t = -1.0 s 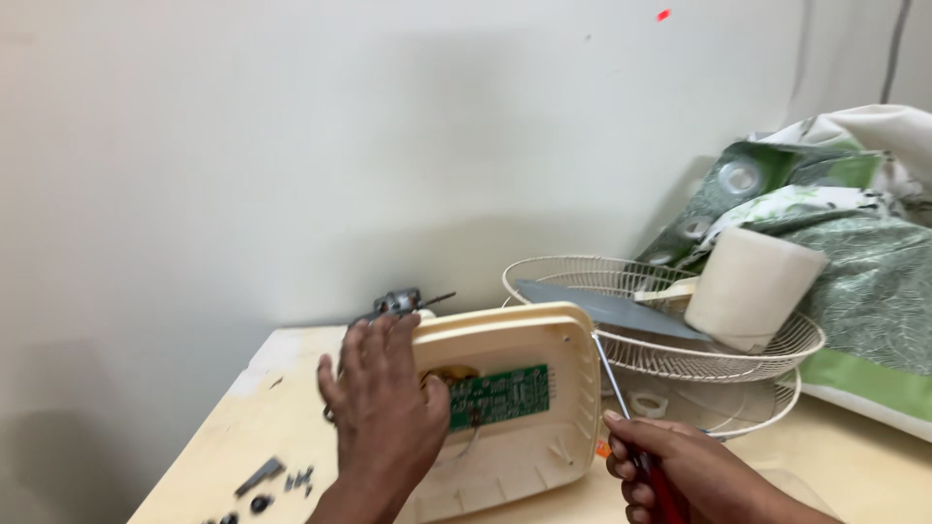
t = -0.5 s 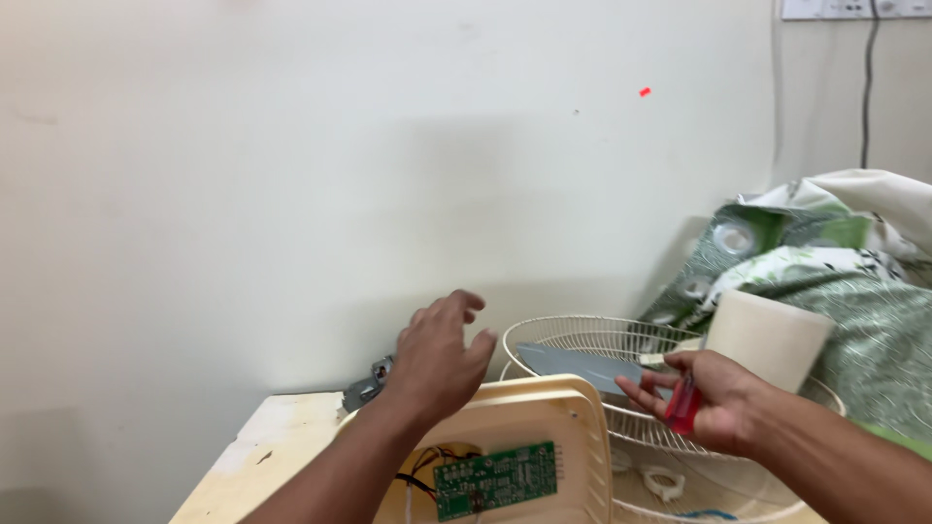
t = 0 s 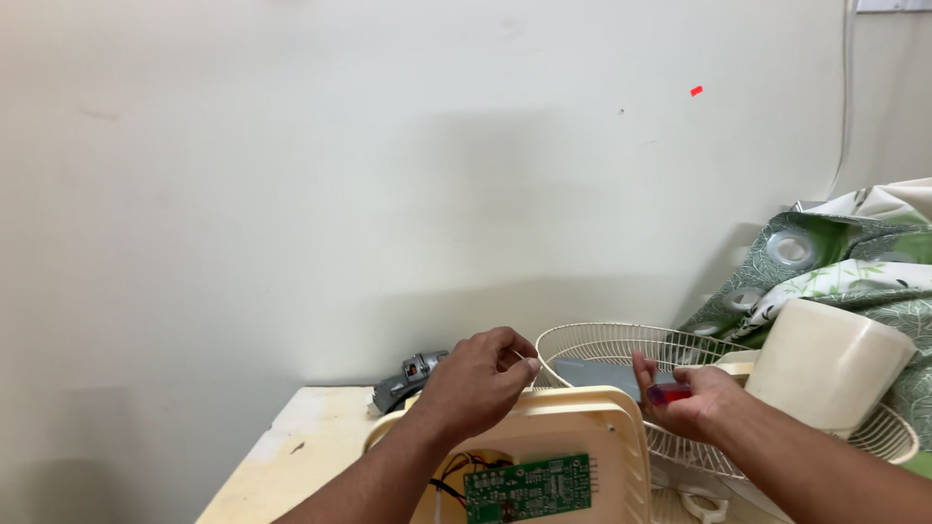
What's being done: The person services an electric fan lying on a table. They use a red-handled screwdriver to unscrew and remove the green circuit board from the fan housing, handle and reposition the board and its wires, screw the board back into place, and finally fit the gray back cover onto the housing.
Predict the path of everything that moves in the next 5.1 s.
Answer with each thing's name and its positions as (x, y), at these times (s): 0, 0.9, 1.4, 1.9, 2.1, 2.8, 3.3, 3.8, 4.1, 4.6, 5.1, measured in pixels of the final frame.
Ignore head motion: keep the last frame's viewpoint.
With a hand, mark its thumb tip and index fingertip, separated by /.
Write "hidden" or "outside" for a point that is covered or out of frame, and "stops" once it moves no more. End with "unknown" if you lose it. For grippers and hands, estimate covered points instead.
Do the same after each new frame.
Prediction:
red-handled screwdriver: (668, 393) (727, 482) (817, 362) (785, 313) (787, 322) (834, 470) (713, 469) (694, 465) (680, 482) (668, 495) (679, 493)
gray metal back cover: (615, 380) (542, 334) (577, 262) (597, 306) (594, 325) (637, 490) (546, 510) (519, 522) outside stops
left hand: (533, 363)/(523, 361) (541, 328)/(564, 346) (460, 316)/(483, 317) (410, 351)/(441, 359) (415, 402)/(416, 410) (401, 392)/(390, 388) (359, 443)/(357, 436) (381, 468)/(375, 469) (381, 485)/(369, 478) (384, 500)/(343, 431) (401, 496)/(363, 451)
right hand: (678, 371)/(663, 385) (706, 404)/(675, 404) (771, 318)/(750, 323) (740, 274)/(724, 285) (751, 277)/(735, 288) (795, 408)/(758, 383) (693, 482)/(695, 483) (657, 497)/(671, 496) (639, 508)/(656, 513) (633, 520)/(657, 503) (637, 503)/(674, 512)

